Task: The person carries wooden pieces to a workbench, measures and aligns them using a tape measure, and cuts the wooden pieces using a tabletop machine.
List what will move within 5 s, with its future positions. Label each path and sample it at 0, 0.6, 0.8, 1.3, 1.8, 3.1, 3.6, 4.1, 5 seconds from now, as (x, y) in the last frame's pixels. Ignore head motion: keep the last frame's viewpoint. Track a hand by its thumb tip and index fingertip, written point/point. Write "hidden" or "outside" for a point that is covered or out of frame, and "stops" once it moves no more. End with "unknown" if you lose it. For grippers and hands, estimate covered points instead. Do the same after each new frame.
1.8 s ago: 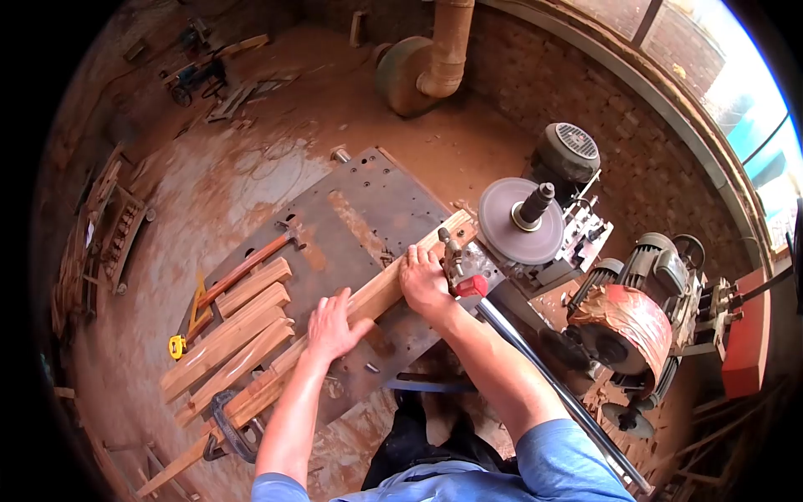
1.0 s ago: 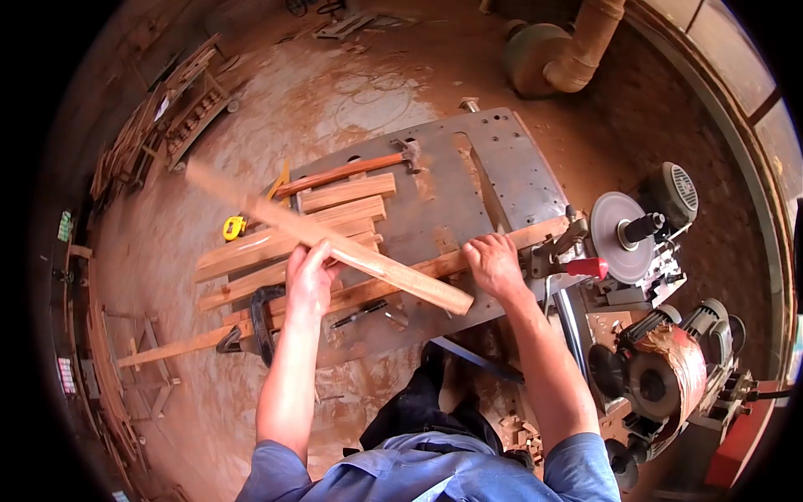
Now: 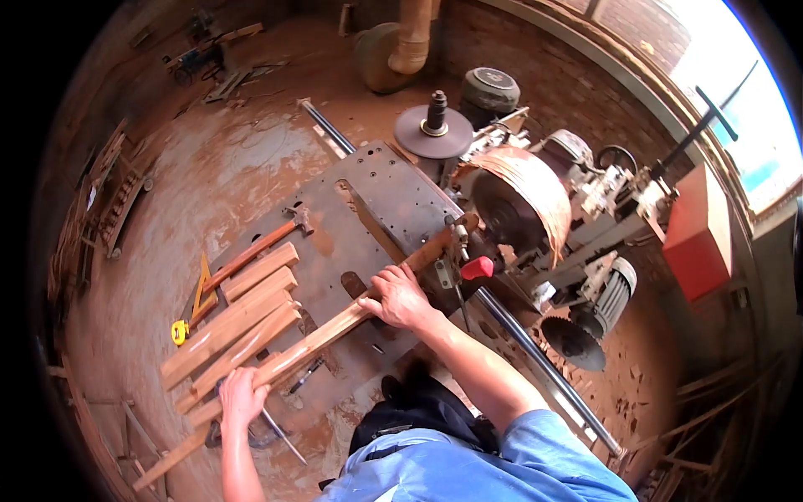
long wooden slat with tenoned ends: (301, 350) (403, 381) (431, 377) (446, 378) (466, 378) (425, 327) (384, 284) (351, 237) (298, 196)
metal sliding table with wooden fence: (339, 276) (397, 340) (406, 354) (390, 394) (431, 360) (392, 312) (348, 268) (331, 222) (270, 204)
left hand: (265, 388)/(252, 370) (402, 402)/(390, 387) (441, 389)/(431, 375) (463, 382)/(452, 376) (461, 395)/(454, 384) (419, 371)/(406, 339) (379, 323)/(366, 289) (340, 275)/(330, 243) (303, 187)/(291, 186)
right hand: (360, 302)/(375, 283) (446, 393)/(450, 372) (469, 414)/(472, 394) (489, 399)/(487, 381) (495, 382)/(497, 356) (452, 327)/(456, 303) (413, 275)/(414, 254) (374, 231)/(376, 214) (341, 217)/(338, 184)

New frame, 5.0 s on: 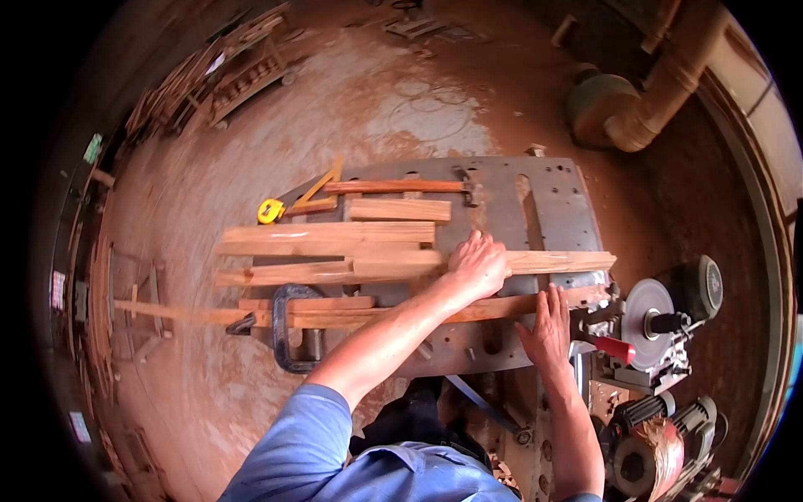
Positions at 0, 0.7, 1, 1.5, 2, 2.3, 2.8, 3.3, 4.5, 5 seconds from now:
long wooden slat with tenoned ends: (487, 262) (347, 325) (334, 348) (340, 364) stops
yellow tape measure: (270, 211) (270, 211) (270, 211) (269, 231) (249, 237) (222, 344) (322, 435) (196, 348) (212, 352) (209, 355)
metal sliding table with wooden fence: (452, 257) (441, 289) (426, 311) (437, 287) (431, 305) stops
left hand: (502, 270)/(489, 254) (317, 352)/(316, 329) (313, 390)/(306, 363) (259, 273)/(250, 248) (235, 243)/(236, 230) (195, 355)/(222, 352) (319, 469)/(320, 452) (191, 369)/(192, 364) (193, 362)/(194, 358) (192, 361)/(193, 358)
right hand: (518, 324)/(539, 290) (497, 342)/(513, 317) (490, 376)/(507, 357) (496, 359)/(512, 345) (510, 357)/(517, 343) (488, 390)/(497, 376) (377, 481)/(368, 476) (482, 386)/(478, 376) (493, 381)/(495, 373) (496, 379)/(497, 375)

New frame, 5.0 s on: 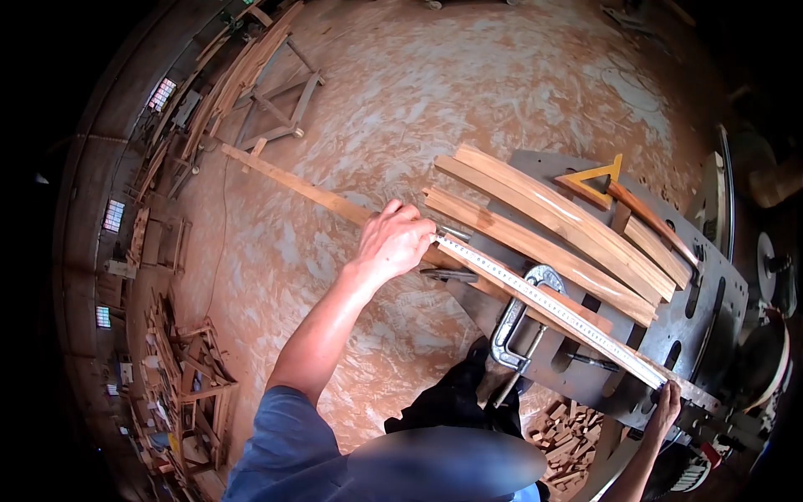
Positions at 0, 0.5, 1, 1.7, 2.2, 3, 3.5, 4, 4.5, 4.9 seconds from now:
long wooden slat with tenoned ends: (552, 311) (552, 311) (552, 311) (539, 326) (551, 338) (547, 323) (639, 295) (654, 305) (657, 312) (656, 317)
yellow tape measure: (417, 235) (418, 234) (497, 247) (555, 164) (542, 166) stops
claw hammer with wooden handle: (657, 223) (657, 223) (657, 223) (657, 223) (660, 231) (596, 97) (387, 284) (390, 299) (378, 291) (370, 284)
left hand: (429, 236)/(428, 233) (428, 237)/(427, 233) (517, 269)/(519, 223) (563, 175)/(554, 164) (644, 212)/(653, 210) (565, 182)/(555, 171) (400, 296)/(391, 294) (404, 302)/(395, 305) (393, 291)/(387, 294) (386, 288)/(381, 291)
right hand: (667, 385)/(664, 383) (666, 385)/(668, 378) (653, 368)/(658, 361) (589, 363)/(615, 336) (589, 360)/(615, 333) (598, 362)/(614, 353) (618, 402)/(628, 396) (617, 407)/(624, 401) stops

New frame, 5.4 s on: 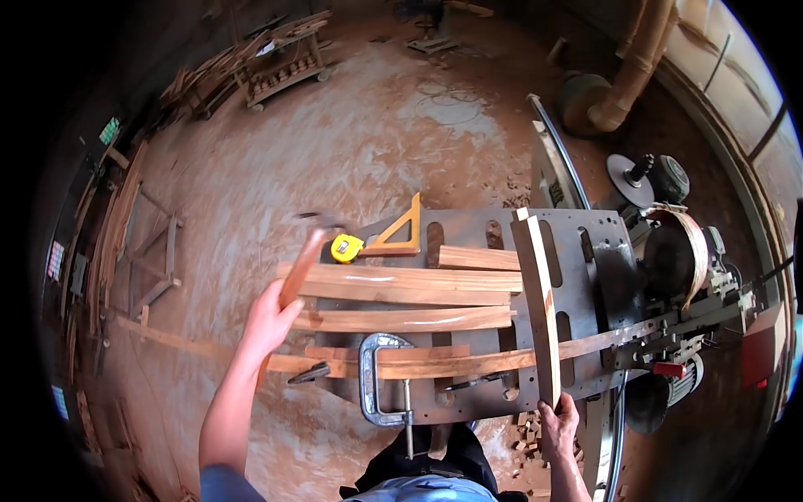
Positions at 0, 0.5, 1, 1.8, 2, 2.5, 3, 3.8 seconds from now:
long wooden slat with tenoned ends: (541, 307) (549, 361) (475, 356) (430, 338) (430, 338) (480, 335) (552, 324) (586, 346)
claw hammer with wooden handle: (292, 284) (441, 227) stops
metal sliding table with wooden fence: (489, 307) (489, 307) (489, 307) (489, 307) (489, 307) (489, 307) (534, 302) (546, 321)
left hand: (300, 304)/(293, 284) (449, 232)/(451, 218) (449, 354)/(467, 315) (370, 372)/(360, 351) (370, 372)/(360, 351) (399, 384)/(387, 356) (487, 383)/(477, 357) (577, 358)/(571, 345)
right hand: (541, 404)/(547, 400) (541, 448)/(551, 445) (536, 398)/(547, 374) (401, 441)/(398, 453) (403, 434)/(396, 452) (504, 387)/(518, 367) (522, 373)/(539, 352) (624, 352)/(634, 338)

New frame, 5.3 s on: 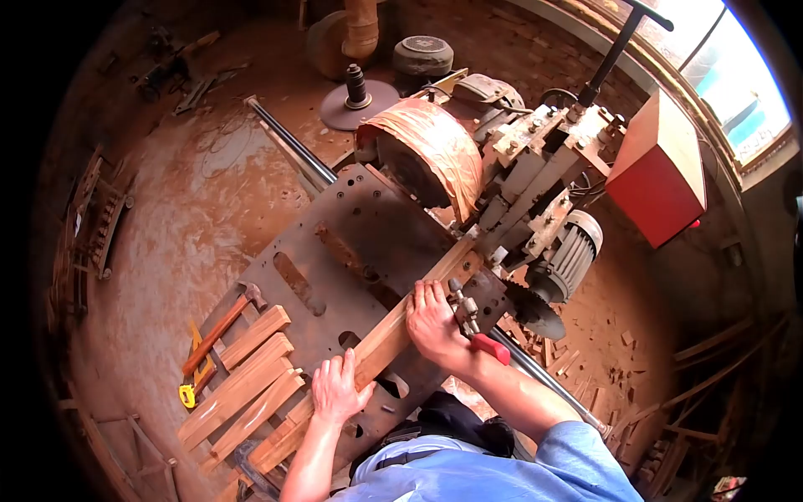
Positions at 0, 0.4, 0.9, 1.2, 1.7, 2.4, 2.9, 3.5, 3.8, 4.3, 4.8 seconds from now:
long wooden slat with tenoned ends: (389, 326) (367, 300) (331, 269) (312, 247) (287, 215) (257, 174) (239, 164) (169, 236) (174, 265) (222, 348) (317, 367)
metal sliding table with wooden fence: (351, 301) (328, 282) (297, 253) (280, 232) (263, 203) (237, 174) (215, 175) (211, 195) (223, 214) (259, 273) (326, 321)
right hand: (422, 315)/(420, 289) (399, 288)/(402, 267) (361, 258)/(367, 239) (343, 237)/(350, 220) (316, 199)/(320, 183) (286, 169)/(291, 153) (249, 180)/(252, 159) (235, 176)/(248, 178) (241, 209)/(260, 197) (286, 289)/(301, 269) (363, 369)/(366, 344)

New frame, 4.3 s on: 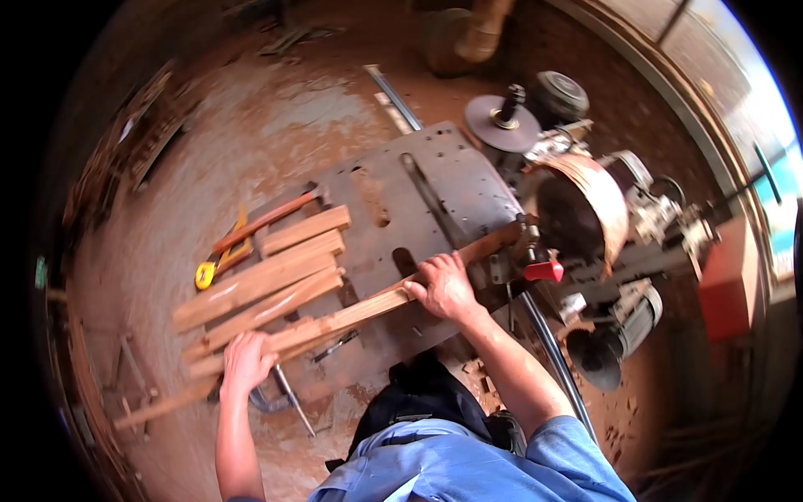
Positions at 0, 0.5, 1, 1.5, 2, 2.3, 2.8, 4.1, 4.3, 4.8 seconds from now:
long wooden slat with tenoned ends: (314, 330) (411, 366) (464, 380) (468, 374) (497, 365) (487, 344) (451, 303) (378, 190) (373, 192) (258, 246)
metal sliding table with wooden fence: (370, 257) (430, 322) (410, 368) (419, 361) (463, 334) (452, 317) (419, 276) (338, 189) (335, 188) (327, 200)
left hand: (275, 357)/(265, 337) (394, 391)/(383, 376) (477, 373)/(468, 368) (470, 374)/(467, 371) (471, 401)/(469, 375) (460, 386)/(459, 358) (434, 341)/(430, 308) (384, 203)/(369, 189) (386, 185)/(368, 187) (251, 272)/(240, 257)
right hand: (407, 286)/(423, 267) (458, 376)/(466, 353) (500, 385)/(507, 367) (506, 379)/(518, 353) (520, 364)/(527, 346) (512, 344)/(520, 326) (485, 298)/(492, 280) (426, 180)/(425, 161) (425, 194)/(423, 160) (368, 207)/(369, 196)

